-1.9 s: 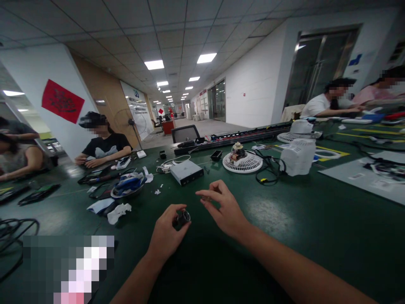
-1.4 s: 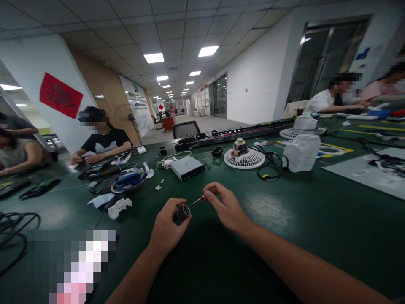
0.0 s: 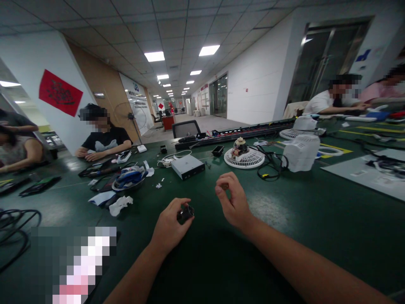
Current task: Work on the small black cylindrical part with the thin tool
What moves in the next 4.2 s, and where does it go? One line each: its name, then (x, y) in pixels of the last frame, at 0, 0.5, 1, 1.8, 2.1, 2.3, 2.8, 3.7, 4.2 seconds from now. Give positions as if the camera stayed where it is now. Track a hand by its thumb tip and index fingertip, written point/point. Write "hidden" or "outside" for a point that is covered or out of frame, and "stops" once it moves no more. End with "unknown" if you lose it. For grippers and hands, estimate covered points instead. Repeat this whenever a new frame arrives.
thin red-handled screwdriver: hidden hidden hidden (209, 195) (204, 196) (203, 199) (202, 198) (202, 202) (212, 194)
left hand: (190, 217)/(191, 202) (193, 221)/(197, 208) (195, 223)/(198, 210) (190, 218)/(193, 202) (188, 216)/(189, 201) (189, 216)/(190, 202) (189, 216)/(190, 202) (188, 217)/(190, 202) (181, 220)/(194, 205)
right hand: (216, 186)/(215, 189) (198, 216)/(195, 214) (198, 215)/(197, 214) (204, 197)/(198, 195) (208, 188)/(204, 191) (205, 193)/(202, 197) (205, 192)/(203, 196) (205, 195)/(202, 198) (207, 195)/(207, 198)

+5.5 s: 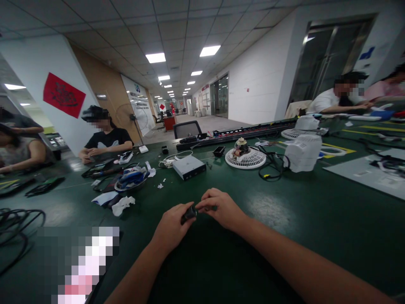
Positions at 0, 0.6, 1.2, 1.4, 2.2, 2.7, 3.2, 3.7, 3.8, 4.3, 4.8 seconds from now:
thin red-handled screwdriver: hidden hidden (212, 195) (219, 190) (207, 197) (208, 195) (208, 196) stops
left hand: (192, 218)/(195, 204) (194, 223)/(198, 212) (190, 217)/(193, 210) (188, 213)/(188, 205) (193, 216)/(194, 202) (193, 217)/(194, 204) (193, 217)/(194, 206) (192, 219)/(194, 207) stops
right hand: (201, 212)/(195, 209) (201, 216)/(201, 214) (206, 198)/(203, 198) (215, 183)/(211, 187) (209, 190)/(208, 193) (211, 187)/(208, 191) (210, 187)/(208, 192) (209, 188)/(208, 194) stops

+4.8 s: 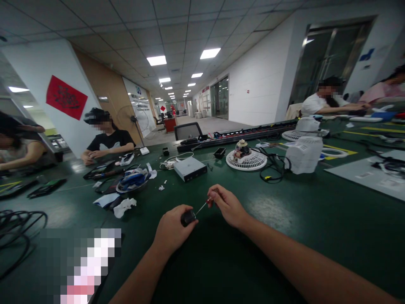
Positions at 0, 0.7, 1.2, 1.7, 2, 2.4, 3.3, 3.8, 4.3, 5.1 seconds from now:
thin red-handled screwdriver: (208, 201) (207, 202) (208, 200) (208, 202) (207, 201) (211, 203) (220, 207) (217, 209) stops
small metal-rimmed ring cap: (193, 215) (194, 216) (194, 216) (195, 215) (203, 222) (203, 222) (201, 213) (198, 219) stops
left hand: (195, 221)/(193, 212) (195, 222)/(195, 212) (195, 221)/(194, 211) (196, 221)/(194, 211) (195, 221)/(193, 211) (193, 219)/(191, 209) (197, 224)/(198, 213) (199, 228)/(200, 215) (201, 231)/(202, 216) (199, 232)/(203, 212)
right hand: (209, 192)/(208, 197) (210, 192)/(209, 198) (210, 192)/(208, 197) (210, 193)/(208, 198) (209, 194)/(208, 198) (205, 205)/(205, 206) (202, 215)/(200, 209) (203, 220)/(197, 220) (202, 221)/(201, 218) (202, 224)/(202, 224)

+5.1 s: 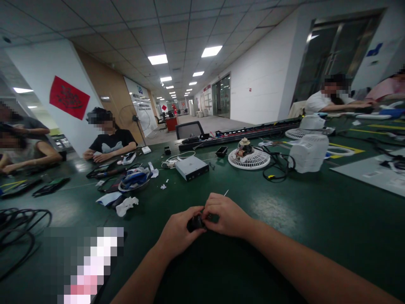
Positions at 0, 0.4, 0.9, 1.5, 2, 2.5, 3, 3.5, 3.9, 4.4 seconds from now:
small black cylindrical part: (195, 222) (194, 220) (189, 214) stops
thin red-handled screwdriver: (218, 206) (220, 202) (220, 188) (211, 195) (208, 198) (210, 199) (210, 201) (209, 200) (208, 204) (221, 188)
small metal-rimmed ring cap: (202, 220) (202, 218) (193, 211) (192, 211) (192, 212) (193, 213) (194, 214) (195, 214) (203, 222) (203, 222)
left hand: (201, 231)/(205, 211) (200, 226)/(202, 208) (196, 217)/(194, 208) stops
right hand: (204, 223)/(204, 223) (208, 215)/(203, 213) (214, 189)/(209, 187) (217, 189)/(213, 191) (211, 194)/(209, 197) (213, 192)/(210, 196) (213, 193)/(210, 197) (211, 194)/(210, 197) (210, 195)/(208, 200) (220, 187)/(215, 190)

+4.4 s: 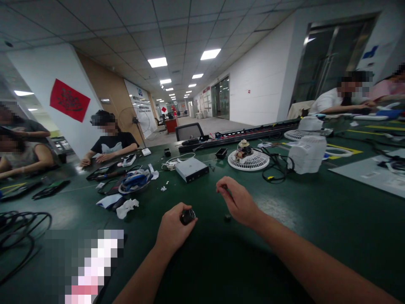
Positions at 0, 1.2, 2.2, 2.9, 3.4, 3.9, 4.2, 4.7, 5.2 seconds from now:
small black cylindrical part: (188, 217) (195, 222) (187, 215) stops
thin red-handled screwdriver: (221, 189) (219, 207) (225, 205) (209, 205) (211, 206) (209, 208) (209, 208) (208, 203) (216, 199)
small metal-rimmed ring cap: (227, 218) (203, 218) (192, 213) (192, 212) (194, 214) (193, 215) (194, 216) (193, 215) hidden
left hand: (195, 219)/(192, 211) (206, 229)/(203, 218) (194, 218)/(191, 211) (194, 218)/(191, 212) (195, 220)/(192, 214) (195, 219)/(192, 215) (194, 221)/(192, 216) (194, 221)/(191, 214) (191, 221)/(192, 214)
right hand: (220, 188)/(215, 191) (205, 220)/(201, 219) (216, 215)/(206, 203) (206, 203)/(206, 204) (206, 201)/(209, 205) (206, 202)/(208, 206) (205, 204)/(207, 208) (206, 199)/(207, 203) (216, 190)/(215, 198)

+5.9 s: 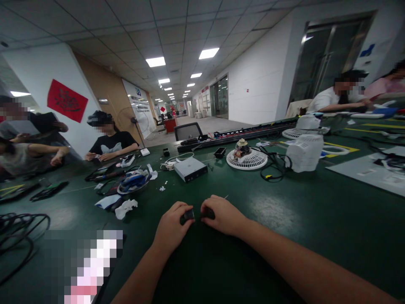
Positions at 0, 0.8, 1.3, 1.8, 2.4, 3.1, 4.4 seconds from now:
small black cylindrical part: (187, 216) (191, 220) (193, 221) (194, 223) (195, 220) (185, 213) (187, 215)
thin red-handled screwdriver: (218, 207) (211, 212) hidden hidden hidden (211, 194) (208, 199)
small metal-rimmed ring cap: hidden (198, 216) (200, 219) (201, 222) (201, 219) (189, 209) (193, 211)
left hand: (190, 219)/(195, 209) (199, 225)/(200, 209) (201, 227)/(202, 214) (199, 229)/(205, 216) (199, 225)/(200, 209) (190, 214)/(186, 198) (192, 217)/(190, 201)
right hand: (204, 220)/(202, 214) (201, 218)/(197, 216) (201, 217)/(201, 216) (200, 225)/(207, 216) (201, 215)/(208, 212) (218, 182)/(213, 189) (210, 192)/(208, 198)

